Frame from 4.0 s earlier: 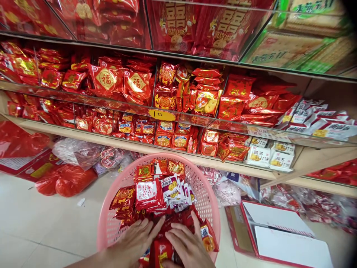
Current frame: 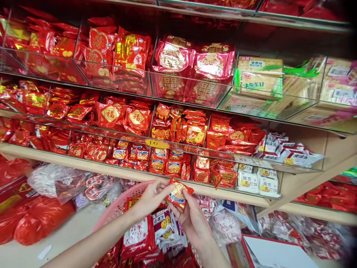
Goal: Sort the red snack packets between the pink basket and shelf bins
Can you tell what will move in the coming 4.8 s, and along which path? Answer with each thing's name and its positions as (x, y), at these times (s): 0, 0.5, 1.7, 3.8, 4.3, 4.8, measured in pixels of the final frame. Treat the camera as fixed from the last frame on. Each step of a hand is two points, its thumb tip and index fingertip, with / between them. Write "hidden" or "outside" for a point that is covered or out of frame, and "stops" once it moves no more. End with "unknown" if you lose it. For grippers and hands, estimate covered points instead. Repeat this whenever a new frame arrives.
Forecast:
red snack packet with gold and blue label: (178, 195) (178, 197) (169, 202) hidden hidden hidden
left hand: (172, 185)/(172, 186) (161, 160)/(166, 149) (159, 172)/(164, 158) unknown
right hand: (183, 191)/(182, 188) (192, 190)/(180, 187) (183, 194)/(172, 192) (186, 230)/(177, 221) (188, 231)/(178, 223) (192, 229)/(182, 223)

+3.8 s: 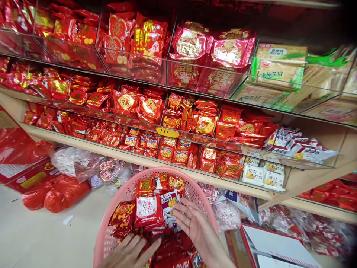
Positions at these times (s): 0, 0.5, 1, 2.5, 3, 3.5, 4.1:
right hand: (192, 206)/(184, 200) (194, 207)/(185, 201) (197, 206)/(188, 202) (201, 210)/(192, 207) unknown

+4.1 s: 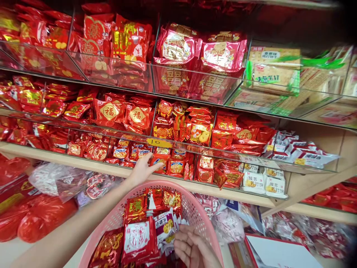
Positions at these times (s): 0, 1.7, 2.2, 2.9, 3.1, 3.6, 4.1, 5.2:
red snack packet with gold and blue label: (159, 163) hidden hidden (174, 171) (174, 171) (169, 179) (173, 187) (167, 198)
left hand: (163, 162)/(157, 163) (165, 156)/(168, 150) (166, 156)/(167, 149) (164, 159)/(166, 148) (161, 162)/(166, 148) (164, 179)/(160, 155) (178, 188)/(170, 167) (173, 213)/(160, 179)

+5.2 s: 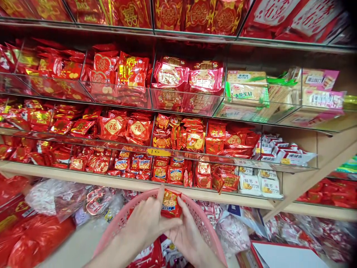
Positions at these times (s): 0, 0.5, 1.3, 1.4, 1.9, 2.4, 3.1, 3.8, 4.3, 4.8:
red snack packet with gold and blue label: (170, 204) (166, 213) (163, 228) (159, 236) (94, 267) outside outside hidden hidden hidden
left hand: (176, 218)/(163, 186) (163, 227)/(171, 186) (166, 253)/(176, 204) (163, 262)/(173, 210) outside/(113, 224) outside outside outside outside outside
right hand: (178, 198)/(165, 200) (179, 203)/(162, 206) (176, 211)/(154, 216) (172, 216)/(149, 223) outside outside outside/(187, 256) outside/(198, 252) stops

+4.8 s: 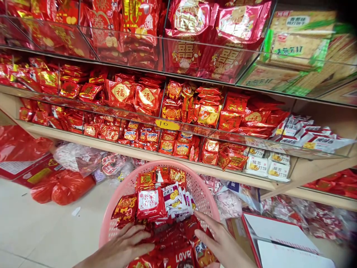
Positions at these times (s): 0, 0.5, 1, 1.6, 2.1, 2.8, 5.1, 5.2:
left hand: outside/(157, 248) outside/(155, 240) (140, 264)/(154, 222) (173, 153)/(175, 148) (179, 148)/(179, 143) (177, 148)/(179, 142) (174, 143)/(170, 148) (172, 150)/(168, 155)
right hand: (197, 228)/(194, 211) (194, 228)/(191, 210) (195, 224)/(192, 208) (206, 229)/(203, 213) (213, 234)/(209, 218) (211, 231)/(205, 217) (200, 212)/(196, 198) (199, 201)/(197, 187)

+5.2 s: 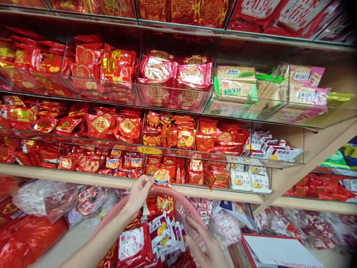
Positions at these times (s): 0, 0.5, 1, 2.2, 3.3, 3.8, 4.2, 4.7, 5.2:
red snack packet with gold and blue label: (162, 176) (168, 211) (168, 219) (159, 235) outside outside (143, 264) (175, 238) (165, 244)
left hand: (156, 178)/(152, 184) (159, 214)/(155, 225) (159, 223)/(158, 216) (151, 225)/(150, 227) (110, 256)/(113, 248) (128, 254)/(128, 251) (131, 244)/(131, 242) (95, 255)/(97, 252) (109, 260)/(115, 252)
right hand: (188, 236)/(185, 216) (173, 210)/(171, 202) (173, 220)/(170, 205) (165, 235)/(163, 219) (163, 252)/(162, 236) (154, 261)/(155, 238) (151, 257)/(152, 234) (181, 234)/(184, 217) (171, 241)/(174, 221)

